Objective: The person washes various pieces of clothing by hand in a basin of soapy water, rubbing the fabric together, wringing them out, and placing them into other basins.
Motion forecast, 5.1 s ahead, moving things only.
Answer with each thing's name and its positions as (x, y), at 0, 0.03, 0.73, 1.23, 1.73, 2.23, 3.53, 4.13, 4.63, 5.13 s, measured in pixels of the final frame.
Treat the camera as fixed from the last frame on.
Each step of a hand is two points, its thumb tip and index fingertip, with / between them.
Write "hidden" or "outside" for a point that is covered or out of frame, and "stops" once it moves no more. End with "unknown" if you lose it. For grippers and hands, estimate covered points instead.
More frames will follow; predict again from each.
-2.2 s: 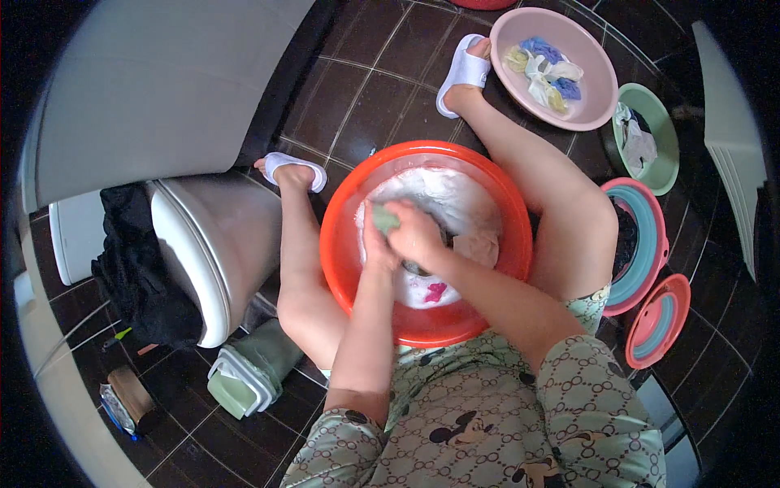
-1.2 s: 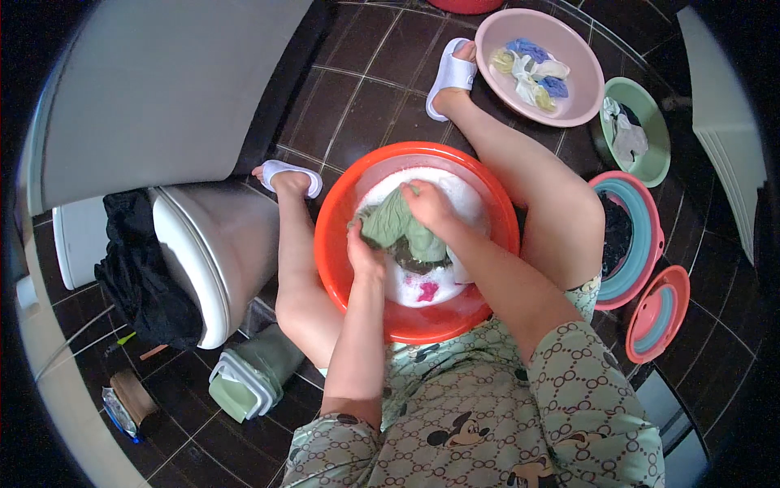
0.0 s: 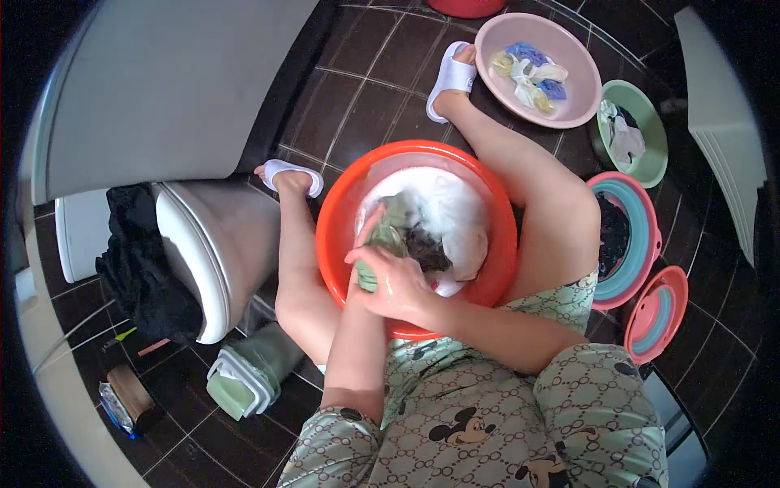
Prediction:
light green garment: (384, 242) (385, 238) (383, 241) (374, 218) (400, 226) (381, 218) (417, 241) (387, 226) (373, 237) (387, 217)
left hand: (371, 215)/(392, 205) (371, 217)/(391, 205) (344, 235)/(362, 219) (391, 259)/(402, 255) (394, 228)/(373, 202) (366, 202)/(386, 199) (394, 217)/(386, 218) (358, 206)/(382, 201) (365, 209)/(389, 201) (363, 218)/(369, 213)
right hand: (363, 275)/(361, 260) (361, 272)/(362, 256) (404, 212)/(415, 228) (374, 245)/(373, 219) (410, 222)/(407, 210) (386, 221)/(383, 211) (412, 221)/(412, 209) (366, 237)/(360, 223) (370, 228)/(378, 226) (399, 182)/(407, 180)

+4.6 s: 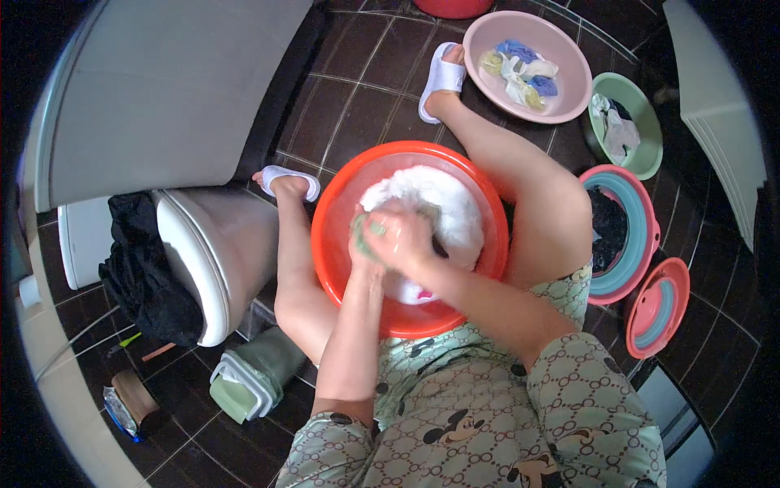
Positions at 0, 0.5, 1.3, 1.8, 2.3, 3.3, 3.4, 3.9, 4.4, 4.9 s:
light green garment: (369, 235) (385, 217) (395, 232) (388, 233) (389, 231) (388, 228) (396, 216) (402, 223) (392, 213) (393, 216)
left hand: (361, 209)/(385, 200) (361, 219)/(367, 214) (371, 211)/(386, 209) (364, 205)/(386, 196) (362, 216)/(380, 208) (369, 209)/(382, 205) (363, 200)/(385, 194) (367, 204)/(387, 205) (366, 215)/(368, 209) (390, 232)/(394, 236)
right hand: (366, 226)/(374, 225) (394, 182)/(403, 180) (390, 213)/(390, 204) (370, 216)/(379, 213) (390, 195)/(399, 199) (381, 217)/(381, 205) (367, 242)/(367, 232) (362, 244)/(366, 242) (400, 190)/(409, 187) (406, 232)/(409, 224)

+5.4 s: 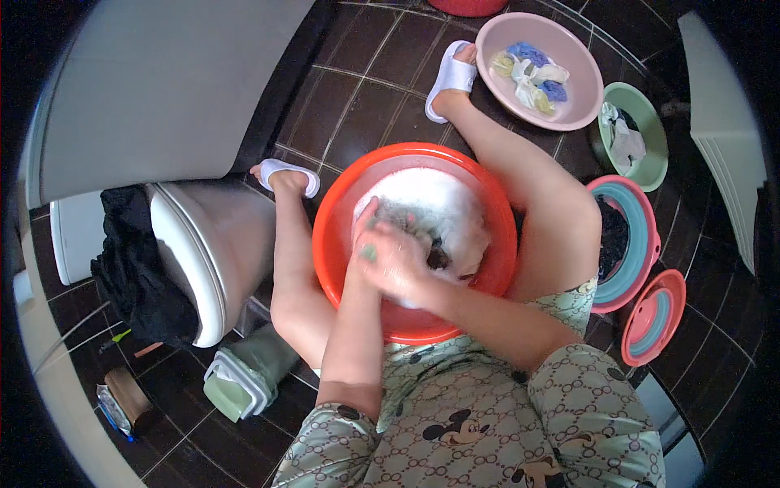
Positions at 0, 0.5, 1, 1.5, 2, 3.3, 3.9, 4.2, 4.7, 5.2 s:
light green garment: (392, 227) (393, 232) (403, 258) (408, 249) (419, 264) (404, 244) (404, 271) (397, 247) (415, 235) (385, 236)
left hand: (365, 202)/(389, 200) (372, 213)/(393, 214) (364, 250)/(365, 220) (378, 232)/(393, 220) (388, 226)/(408, 224) (342, 247)/(341, 246) (380, 277)/(370, 266) (359, 246)/(353, 233) (385, 226)/(381, 233) (373, 208)/(390, 207)
right hand: (359, 260)/(363, 250) (380, 241)/(386, 242) (412, 274)/(399, 234) (393, 264)/(398, 244) (395, 236)/(405, 242) (467, 169)/(469, 155) (421, 225)/(411, 216) (412, 209)/(410, 209) (414, 206)/(419, 197) (368, 242)/(378, 233)

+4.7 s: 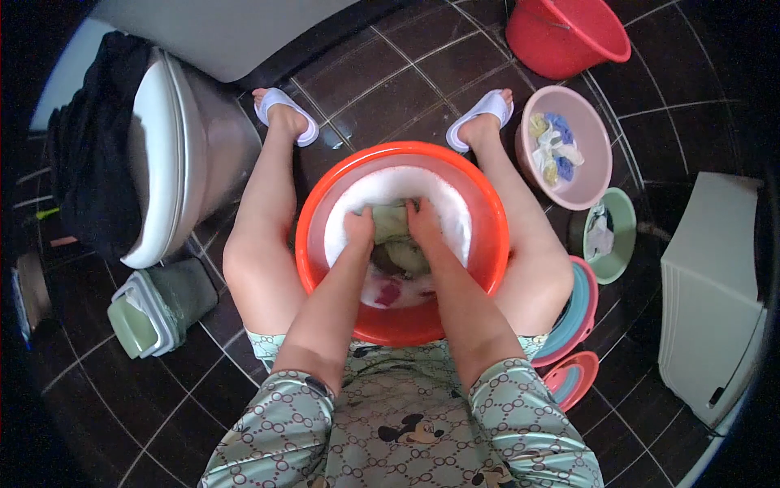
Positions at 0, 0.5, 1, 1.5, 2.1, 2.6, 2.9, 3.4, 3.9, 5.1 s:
light green garment: (392, 229) (382, 219) (391, 228) (395, 231) (377, 237) (410, 232) (406, 232) (397, 238) (372, 233) (411, 229)
left hand: (369, 207)/(359, 211) (377, 186)/(393, 193) (369, 206)/(387, 205) (374, 198)/(395, 198) (357, 208)/(352, 212) (381, 186)/(398, 188) (384, 193)/(403, 198) (389, 199)/(410, 204) (354, 205)/(350, 204) (381, 191)/(399, 195)
right hand: (407, 202)/(414, 196) (371, 218)/(384, 214) (386, 210)/(388, 217) (415, 181)/(416, 195) (386, 216)/(394, 218) (356, 235)/(374, 234) (387, 225)/(388, 228) (413, 191)/(412, 207) (386, 199)/(392, 203) (390, 213)/(392, 223)

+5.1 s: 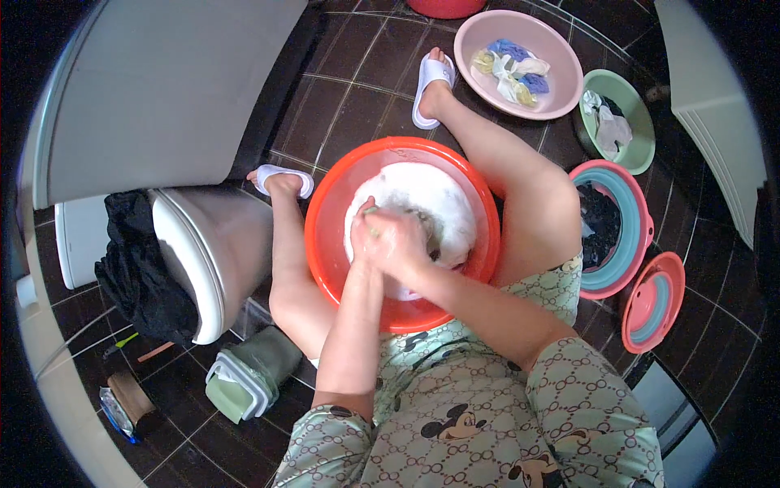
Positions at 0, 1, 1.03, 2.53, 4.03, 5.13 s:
light green garment: (400, 222) (389, 218) (390, 220) (382, 219) (385, 216) (389, 216)
left hand: (366, 205)/(382, 200) (386, 218)/(378, 219) (388, 220)/(383, 224) (356, 210)/(364, 207) (364, 211)/(381, 205) (373, 241)/(371, 232)
right hand: (363, 218)/(374, 225) (409, 226)/(400, 210) (411, 230)/(404, 219) (386, 188)/(397, 193) (370, 213)/(378, 214) (393, 231)/(390, 198)

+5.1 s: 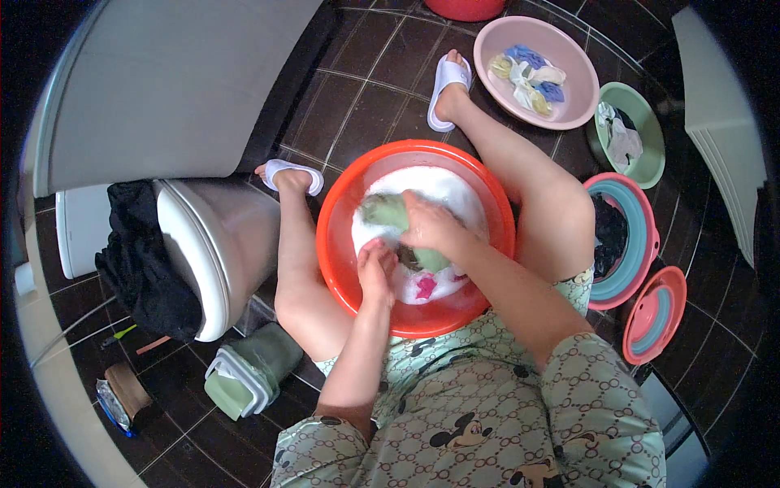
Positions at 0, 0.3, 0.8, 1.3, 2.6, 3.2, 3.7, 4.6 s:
light green garment: (397, 221) (395, 214) (396, 216) (398, 231) (422, 246) (394, 232) (395, 231) hidden
left hand: (380, 246)/(378, 236) (389, 219)/(374, 209) (372, 201)/(387, 199) (369, 205)/(393, 201) (400, 226)/(393, 223) (373, 199)/(394, 197) (371, 209)/(388, 201) (403, 230)/(396, 227)
right hand: (401, 236)/(400, 202) (410, 229)/(409, 217) (397, 217)/(395, 208) (384, 216)/(391, 212) (407, 219)/(408, 213) (379, 212)/(390, 207) (395, 191)/(405, 193) (408, 223)/(409, 216)

